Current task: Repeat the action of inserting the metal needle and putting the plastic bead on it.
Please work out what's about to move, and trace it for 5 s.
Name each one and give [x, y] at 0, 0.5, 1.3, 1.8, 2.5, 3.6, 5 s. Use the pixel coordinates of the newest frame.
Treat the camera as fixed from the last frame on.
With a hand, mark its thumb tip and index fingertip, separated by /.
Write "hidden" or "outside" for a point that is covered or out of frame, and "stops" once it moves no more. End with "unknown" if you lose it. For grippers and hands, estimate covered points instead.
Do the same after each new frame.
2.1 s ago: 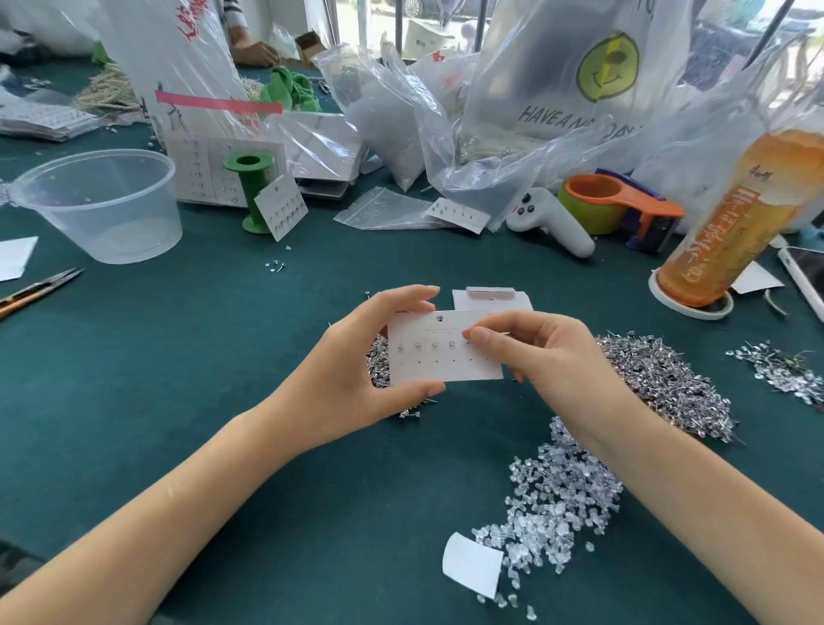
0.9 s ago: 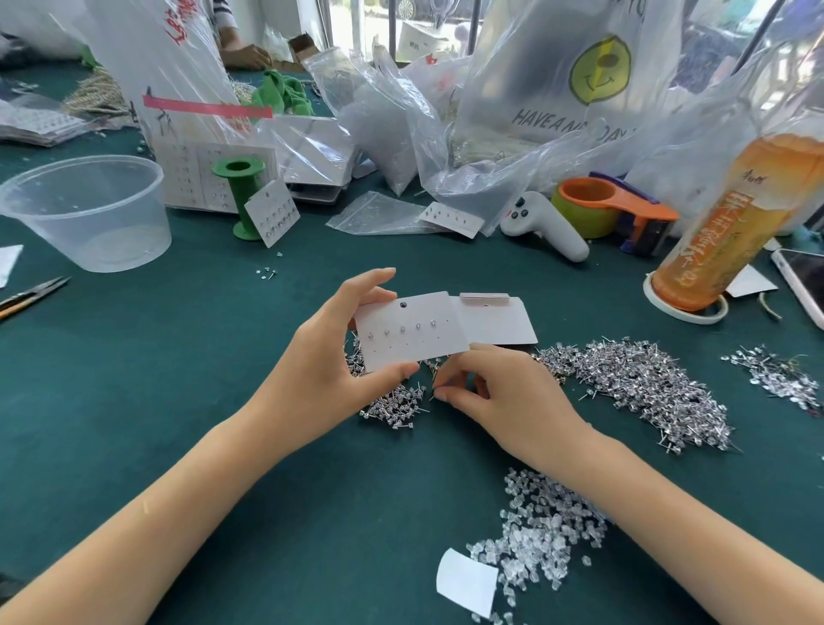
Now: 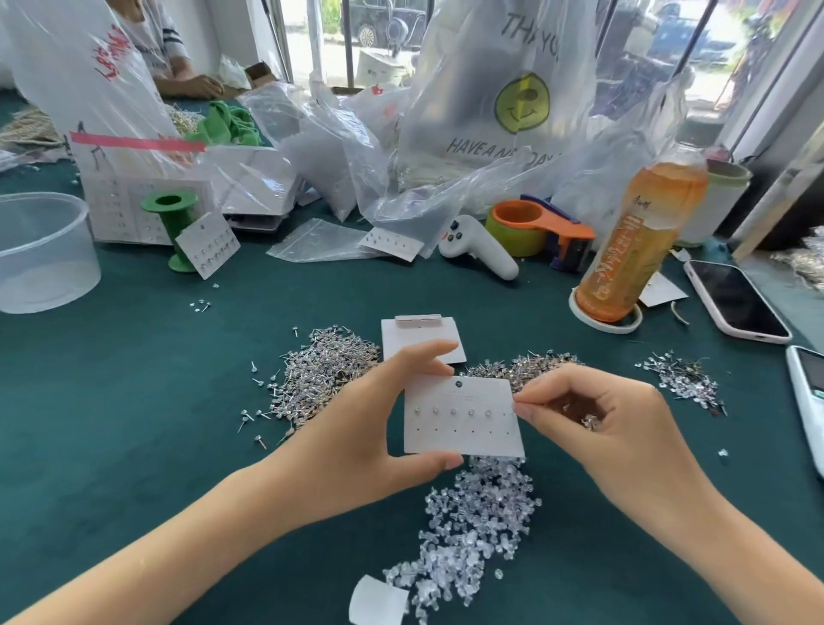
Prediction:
white earring display card: [462, 416] [527, 410] [528, 426] [565, 402] [541, 427] [535, 416] [508, 483]
silver stud earring: [512, 403] [565, 405] hidden hidden hidden hidden hidden
left hand: [461, 462]/[462, 344] [523, 454]/[526, 337] [524, 478]/[529, 357] [469, 432]/[479, 428] [482, 444]/[493, 432] [475, 443]/[484, 431] [539, 459]/[553, 447]
right hand: [511, 412]/[514, 401] [559, 417]/[563, 412] [559, 434]/[548, 421] [599, 417]/[597, 405] [573, 440]/[585, 441] [566, 427]/[568, 424] [558, 459]/[545, 467]

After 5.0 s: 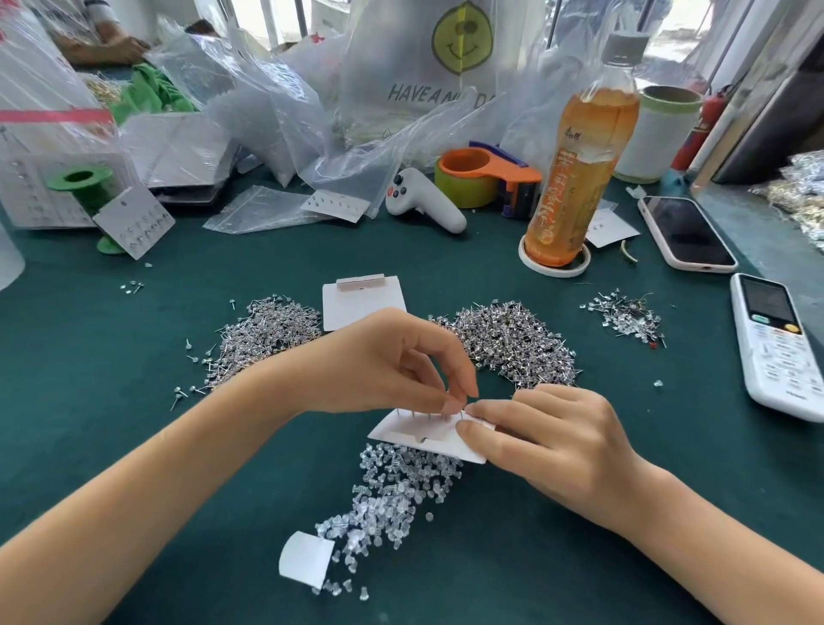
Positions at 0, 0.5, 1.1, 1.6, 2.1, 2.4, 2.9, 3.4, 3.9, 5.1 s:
white earring display card: [431, 432] [433, 435] [434, 433] [433, 438] [435, 443] [472, 371] [473, 371] [426, 433] [423, 440] [417, 431]
left hand: [459, 405]/[473, 392] [455, 408]/[469, 395] [459, 405]/[470, 393] [462, 414]/[475, 405] [467, 421]/[484, 411] [416, 337]/[424, 330] [410, 389]/[413, 390] [465, 394]/[474, 376] [473, 409]/[484, 386] [464, 403]/[479, 379]
right hand: [480, 403]/[466, 413] [481, 405]/[467, 413] [485, 402]/[470, 413] [482, 407]/[468, 416] [492, 404]/[467, 421] [517, 370]/[513, 371] [516, 371]/[509, 374] [479, 407]/[463, 416] [474, 409]/[458, 414] [478, 397]/[448, 409]

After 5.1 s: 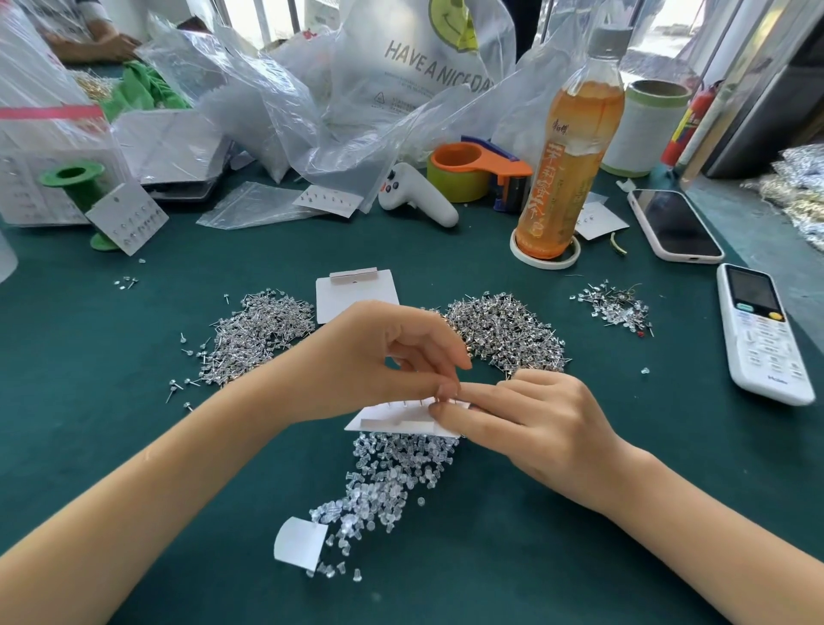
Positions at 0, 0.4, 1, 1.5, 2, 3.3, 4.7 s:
white earring display card: [408, 417] [411, 426] [412, 433] [462, 323] [435, 317] [411, 363] [408, 343]
silver stud earring: hidden hidden hidden hidden hidden [393, 367] [373, 355]
left hand: [453, 389]/[468, 366] [454, 395]/[469, 378] [458, 409]/[465, 389] [443, 338]/[446, 276] [429, 362]/[436, 275] [418, 401]/[411, 293] [412, 382]/[392, 281]
right hand: [467, 384]/[439, 397] [464, 396]/[443, 404] [471, 397]/[443, 404] [498, 332]/[490, 321] [508, 301]/[490, 310] [403, 370]/[400, 363] [486, 372]/[487, 366]

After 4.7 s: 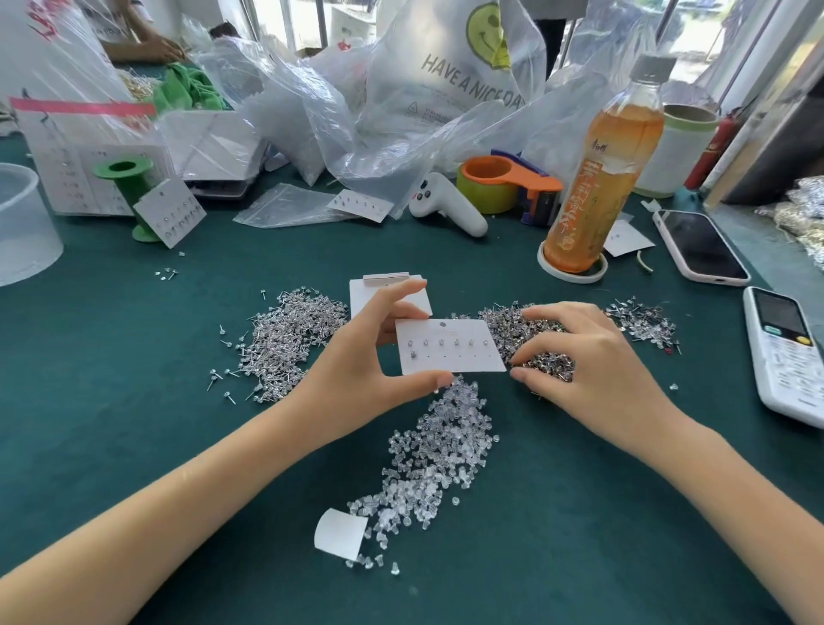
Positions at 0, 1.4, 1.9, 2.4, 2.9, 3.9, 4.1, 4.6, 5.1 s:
white earring display card: [448, 345] [457, 355] [455, 354] [468, 331] [472, 332] [521, 366] [512, 448] [508, 459] [488, 487]
silver stud earring: [413, 356] [423, 366] [422, 364] [430, 347] [438, 354] hidden hidden hidden hidden
silver stud earring: [511, 367] [444, 357] [438, 363] [449, 347] hidden hidden hidden hidden hidden
left hand: [453, 383]/[433, 286] [461, 396]/[449, 296] [456, 387]/[446, 294] [470, 370]/[441, 271] [463, 369]/[444, 272] [426, 372]/[430, 369] [439, 384]/[438, 382] [444, 374]/[451, 373] [475, 410]/[481, 392]
right hand: [516, 379]/[517, 373] [454, 365]/[445, 353] [446, 369]/[429, 348] [466, 385]/[458, 376] [440, 355]/[438, 338] [515, 380]/[519, 374] [514, 413]/[506, 405] [519, 400]/[514, 413] [501, 420]/[491, 437]

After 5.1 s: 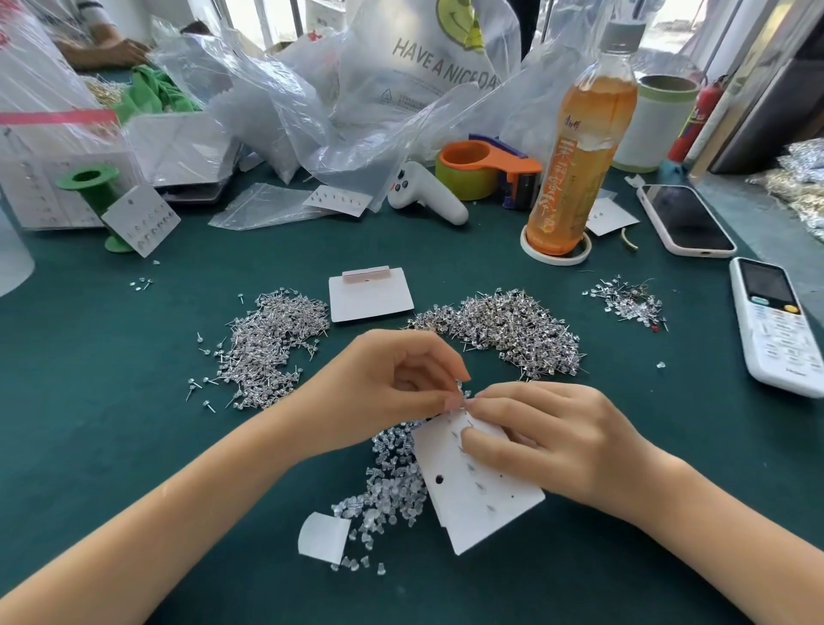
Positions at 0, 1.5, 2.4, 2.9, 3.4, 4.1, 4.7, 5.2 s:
white earring display card: [474, 479] [465, 484] [468, 485] [469, 482] [475, 471] [488, 450] [491, 440] [488, 440]
left hand: [457, 403]/[462, 384] [458, 409]/[465, 392] [463, 418]/[466, 401] [467, 417]/[469, 405] [471, 402]/[473, 385] [418, 370]/[424, 366] [423, 398]/[423, 393] [416, 387]/[420, 387]
right hand: [485, 410]/[475, 428] [481, 415]/[466, 430] [484, 416]/[468, 432] [486, 412]/[469, 428] [488, 398]/[475, 416] [504, 391]/[486, 398] [517, 406]/[493, 403] [511, 404]/[490, 406]

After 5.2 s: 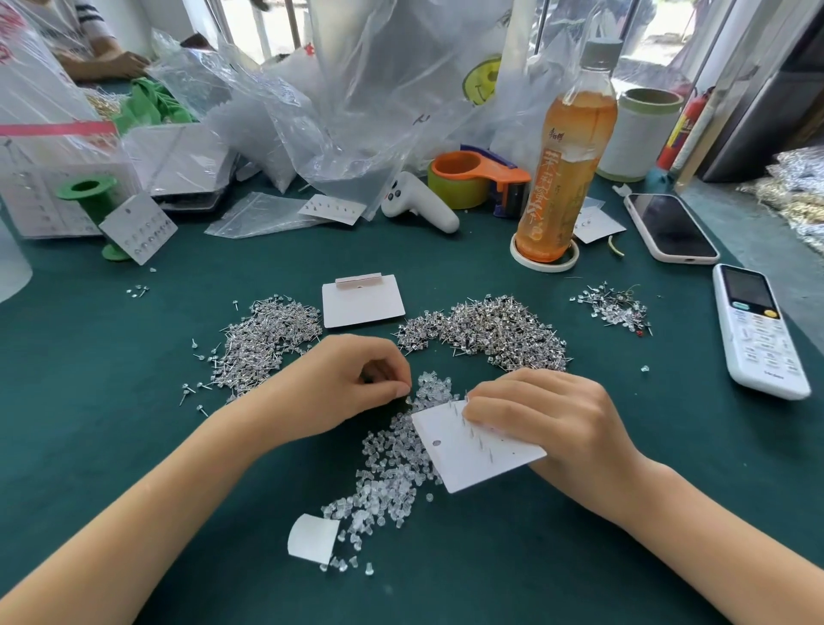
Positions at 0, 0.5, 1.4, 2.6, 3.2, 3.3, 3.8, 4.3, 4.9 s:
white earring display card: [475, 443] [467, 458] [459, 470] [457, 467] [459, 462] [459, 460] [463, 460] [474, 441] [473, 350]
left hand: [405, 392]/[409, 392] [395, 383]/[405, 377] [448, 416]/[457, 403] [452, 425]/[467, 419] [449, 416]/[460, 410] [450, 414]/[461, 408] [460, 418]/[469, 410] [476, 404]/[483, 392] [441, 339]/[441, 307]
right hand: [498, 408]/[477, 410] [487, 394]/[472, 413] [465, 406]/[460, 419] [475, 402]/[491, 436] [471, 406]/[489, 436] [473, 405]/[488, 433] [482, 399]/[495, 434] [489, 394]/[493, 421] [502, 352]/[510, 365]

